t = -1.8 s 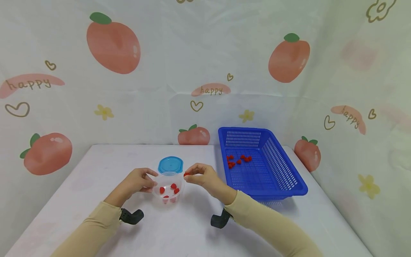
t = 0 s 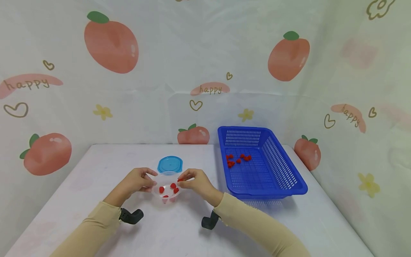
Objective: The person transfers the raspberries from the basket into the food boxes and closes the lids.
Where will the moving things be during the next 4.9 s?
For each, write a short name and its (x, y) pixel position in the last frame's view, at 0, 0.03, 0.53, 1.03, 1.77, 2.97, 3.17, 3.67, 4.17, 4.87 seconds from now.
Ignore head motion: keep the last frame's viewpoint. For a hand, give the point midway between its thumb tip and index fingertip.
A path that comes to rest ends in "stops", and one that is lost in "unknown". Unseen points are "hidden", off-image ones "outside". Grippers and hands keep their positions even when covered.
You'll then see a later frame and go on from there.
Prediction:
red raspberry: (180, 181) (180, 181) (176, 189) stops
red raspberry: (238, 161) (238, 161) (238, 161) (238, 161) (238, 161) (238, 161) (238, 161) (238, 162) (240, 160) (238, 145)
right hand: (175, 183) (175, 183) (175, 183) (176, 181) (212, 146) (239, 158) (239, 159) (237, 164) (238, 162) (235, 146)

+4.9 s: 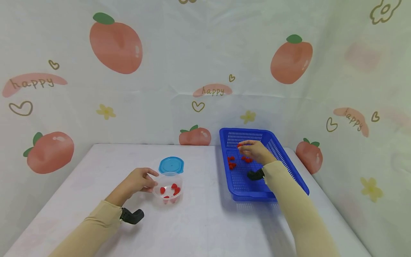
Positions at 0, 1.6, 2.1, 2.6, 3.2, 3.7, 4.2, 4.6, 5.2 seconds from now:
red raspberry: (240, 146) (188, 168) (182, 179) (181, 180) (180, 180) (170, 192) stops
right hand: (237, 147) (185, 170) (178, 181) (176, 182) (176, 182) (177, 182) (177, 182) (188, 172) (223, 139)

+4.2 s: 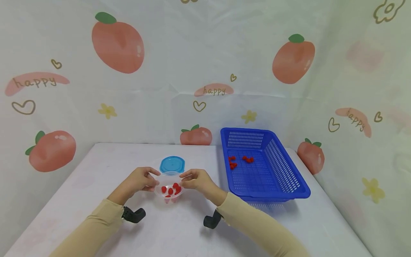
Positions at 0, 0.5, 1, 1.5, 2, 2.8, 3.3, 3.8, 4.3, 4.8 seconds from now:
red raspberry: (235, 165) (235, 165) (235, 165) (235, 165) (235, 165) (235, 165) (234, 165) (234, 165) (236, 157) (245, 134)
right hand: (178, 181) (189, 171) (224, 139) (238, 134) (236, 148) (233, 164) (233, 166) (233, 167) (235, 158) (243, 134)

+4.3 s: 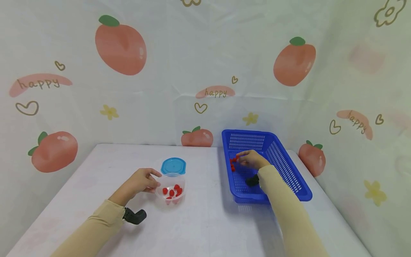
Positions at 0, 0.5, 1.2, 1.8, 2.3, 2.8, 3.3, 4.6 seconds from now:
red raspberry: (238, 158) (247, 136) (220, 141) (185, 180) (184, 183) (184, 184) (183, 184) (173, 194)
right hand: (236, 160) (244, 136) (217, 144) (181, 182) (180, 184) stops

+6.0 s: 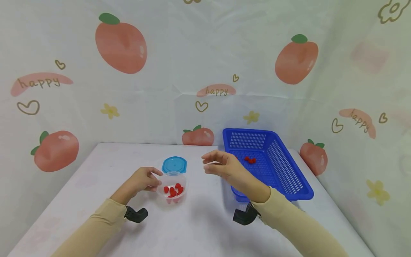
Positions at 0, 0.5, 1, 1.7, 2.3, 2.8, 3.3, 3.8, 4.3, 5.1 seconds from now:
red raspberry: (234, 168) (234, 168) (234, 168) (234, 168) (234, 168) (234, 167) (235, 166) (236, 159) (241, 149) (235, 143)
right hand: (201, 165) (230, 137) (235, 144) (235, 160) (232, 168) (231, 169) (232, 167) (236, 159) (240, 148) (234, 143)

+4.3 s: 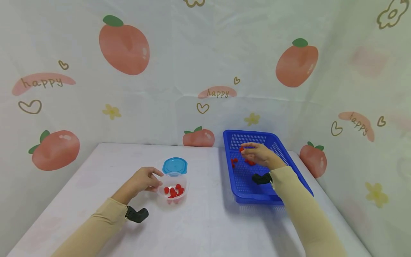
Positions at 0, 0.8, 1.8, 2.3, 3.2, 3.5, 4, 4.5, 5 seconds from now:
red raspberry: (242, 150) (236, 144) (196, 167) (189, 179) (186, 182) (186, 182) (177, 190) stops
right hand: (240, 149) (235, 144) (193, 170) (185, 181) (183, 184) (182, 184) (182, 183) (183, 183) (189, 181)

